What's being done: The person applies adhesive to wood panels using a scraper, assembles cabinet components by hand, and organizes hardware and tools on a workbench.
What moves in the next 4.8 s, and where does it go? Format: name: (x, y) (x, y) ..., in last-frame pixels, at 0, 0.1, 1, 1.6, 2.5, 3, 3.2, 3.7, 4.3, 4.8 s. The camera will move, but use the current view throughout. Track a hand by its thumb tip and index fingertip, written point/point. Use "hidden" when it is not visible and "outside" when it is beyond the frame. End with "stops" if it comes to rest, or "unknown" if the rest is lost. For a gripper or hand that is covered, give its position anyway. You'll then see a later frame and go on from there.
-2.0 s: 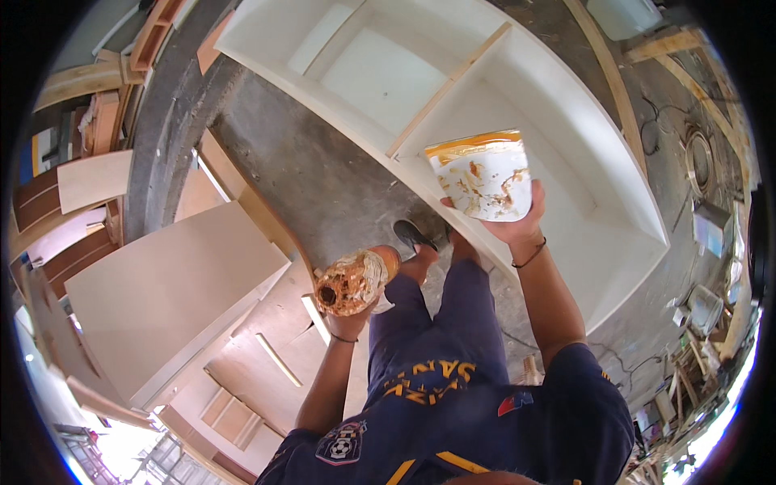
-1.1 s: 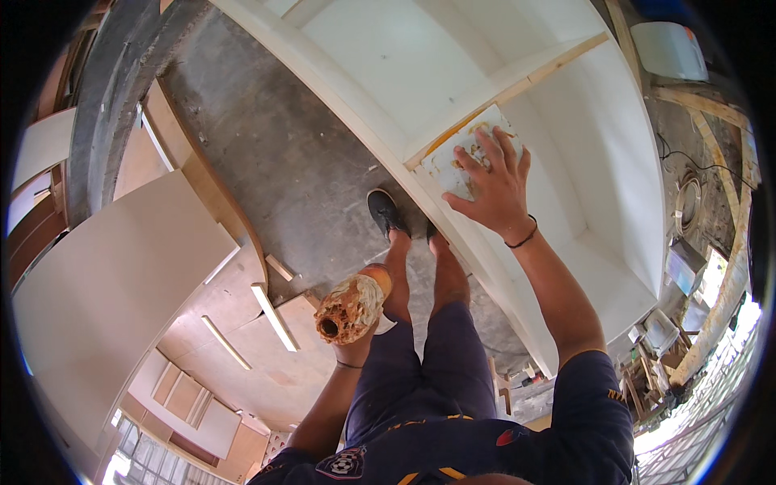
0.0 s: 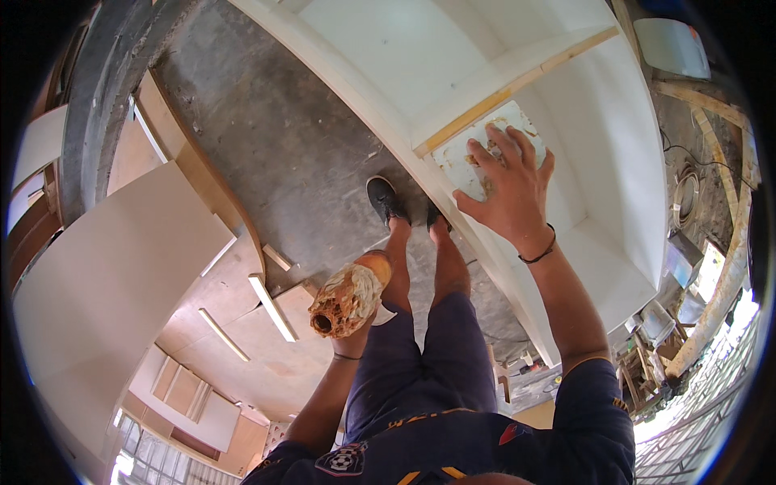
white glue-stained scraper: (485, 148) (482, 142) (481, 143) (480, 150) (473, 142) (482, 147) (511, 129) (518, 103) (522, 114) (512, 118)
crusty glue bottle wrapped in rag: (352, 295) (352, 295) (350, 295) (348, 297) (277, 277) (179, 163) (232, 62) (359, 27) (375, 40) (376, 40)
right hand: (466, 193)/(474, 149) (462, 189)/(469, 147) (464, 190)/(471, 150) (462, 191)/(469, 155) (455, 188)/(461, 149) (460, 192)/(466, 151) (487, 176)/(496, 133) (499, 148)/(503, 107) (498, 157)/(505, 115) (488, 164)/(496, 122)

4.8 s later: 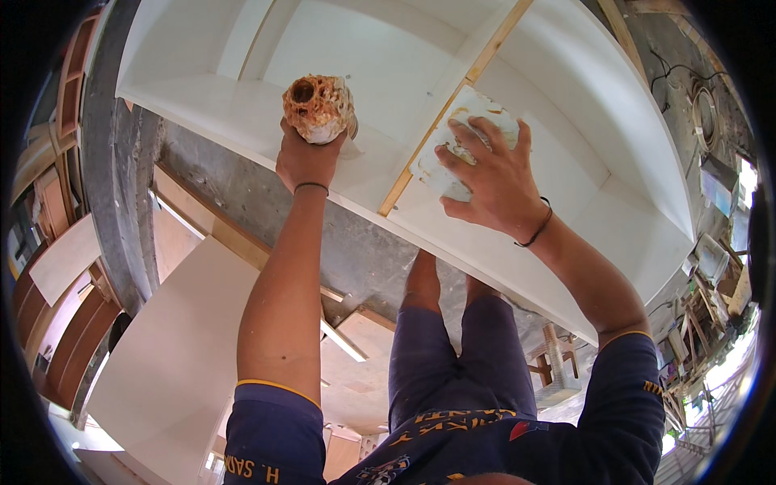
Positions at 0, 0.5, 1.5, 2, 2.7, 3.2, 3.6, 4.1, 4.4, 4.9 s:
white glue-stained scraper: (464, 141) (456, 145) (506, 93) (495, 92) (514, 106) (524, 45) (523, 48) (532, 58) (537, 27) (534, 50)
right hand: (454, 197)/(448, 153) (448, 201)/(441, 157) (500, 147)/(489, 101) (491, 146)/(481, 101) (508, 153)/(499, 105) (523, 93)/(512, 48) (525, 96)/(511, 53) (533, 107)/(521, 63) (540, 76)/(528, 27) (535, 99)/(526, 51)

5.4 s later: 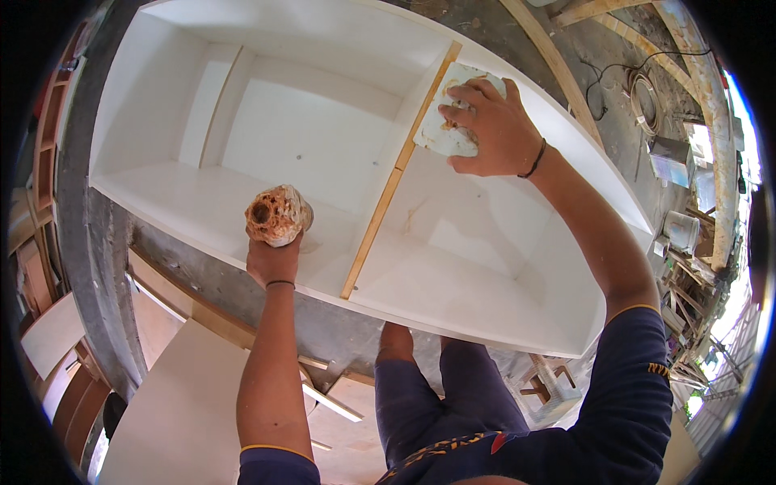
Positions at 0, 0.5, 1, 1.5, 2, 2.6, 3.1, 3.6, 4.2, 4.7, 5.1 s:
white glue-stained scraper: (458, 109) (460, 93) (468, 95) (462, 87) (461, 87) (460, 99) (465, 87) (464, 82) (465, 83) (459, 81) (468, 86)
right hand: (462, 158)/(449, 114) (467, 139)/(451, 95) (474, 142)/(460, 99) (469, 133)/(456, 91) (467, 131)/(452, 88) (470, 146)/(453, 105) (474, 131)/(460, 90) (471, 128)/(454, 86) (472, 127)/(457, 85) (470, 127)/(451, 85) (475, 130)/(460, 87)

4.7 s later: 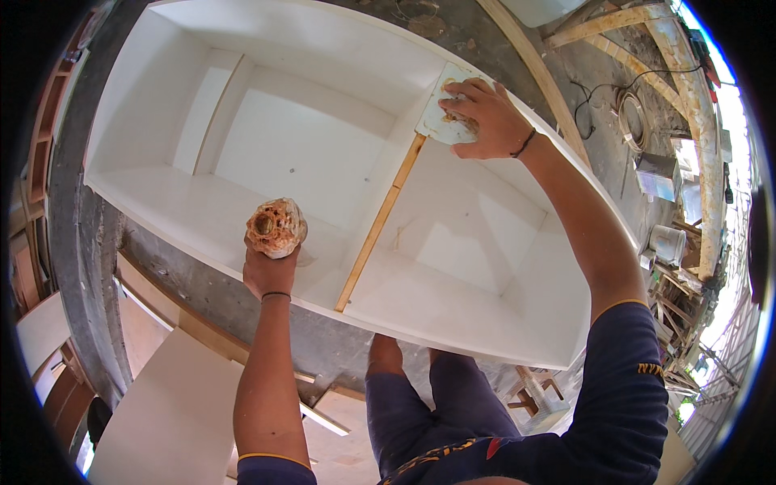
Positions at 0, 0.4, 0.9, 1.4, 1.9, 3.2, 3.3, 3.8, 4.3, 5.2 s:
white glue-stained scraper: (456, 104) (465, 109) (457, 108) (466, 113) (453, 147) (433, 193) (434, 194) (453, 230) (480, 101) (563, 300)
crusty glue bottle wrapped in rag: (276, 228) (278, 227) (279, 228) (279, 226) (283, 222) (287, 211) (286, 211) (288, 204) (286, 218) (254, 205)
left hand: (297, 244)/(256, 232) (299, 242)/(257, 230) (300, 242)/(258, 230) (299, 241)/(258, 229) (301, 239)/(257, 228) (305, 236)/(260, 227) (305, 236)/(261, 228) (307, 234)/(262, 227) (306, 237)/(261, 231) (284, 229)/(236, 218)
right hand: (464, 149)/(448, 108) (469, 151)/(456, 110) (463, 153)/(450, 112) (468, 157)/(456, 115) (455, 197)/(442, 152) (422, 249)/(410, 211) (423, 253)/(411, 216) (446, 272)/(434, 223) (463, 129)/(445, 71) (613, 340)/(575, 314)

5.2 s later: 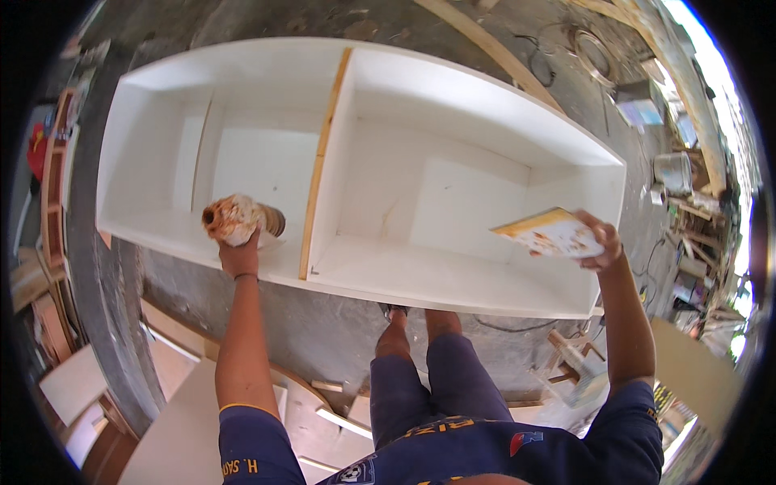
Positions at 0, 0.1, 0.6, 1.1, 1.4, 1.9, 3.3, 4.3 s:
white glue-stained scraper: (552, 235) (572, 271) (592, 379) (574, 439) (598, 436) (593, 407) (593, 398) hidden
crusty glue bottle wrapped in rag: (242, 221) (227, 222) (228, 261) (494, 339) (560, 366) (565, 380) (588, 390) hidden
left hand: (257, 225)/(219, 225) (244, 225)/(211, 225) (284, 299)/(220, 285) (553, 410)/(575, 382) (589, 426)/(612, 409) (601, 421)/(619, 412) (572, 355)/(563, 339) (683, 257)/(687, 235)
right hand: (599, 242)/(545, 228) (624, 285)/(585, 267) (642, 425)/(642, 392) (609, 484)/(622, 456) (619, 484)/(627, 462) (622, 456)/(634, 451) (595, 395)/(591, 388) (644, 376)/(640, 364)

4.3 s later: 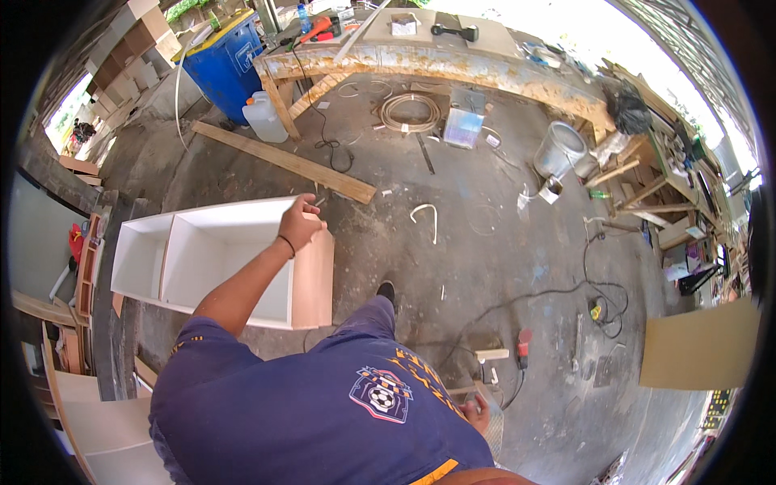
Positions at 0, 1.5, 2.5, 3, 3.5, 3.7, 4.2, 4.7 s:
orange electric drill: (320, 27) (317, 23) (367, 29) (377, 38) (369, 33) (369, 34) (380, 45) (378, 43)
left hand: (323, 224)/(312, 203) (308, 48)/(304, 39) (359, 47)/(355, 45) (328, 46)/(328, 55) (313, 60)/(313, 62) stops
right hand: (468, 404)/(474, 390) (383, 46)/(385, 50) (369, 25)/(370, 31) (377, 37)/(383, 38) (363, 25)/(367, 24) (349, 23)/(351, 23) (371, 29)/(376, 29) (343, 33)/(346, 33)

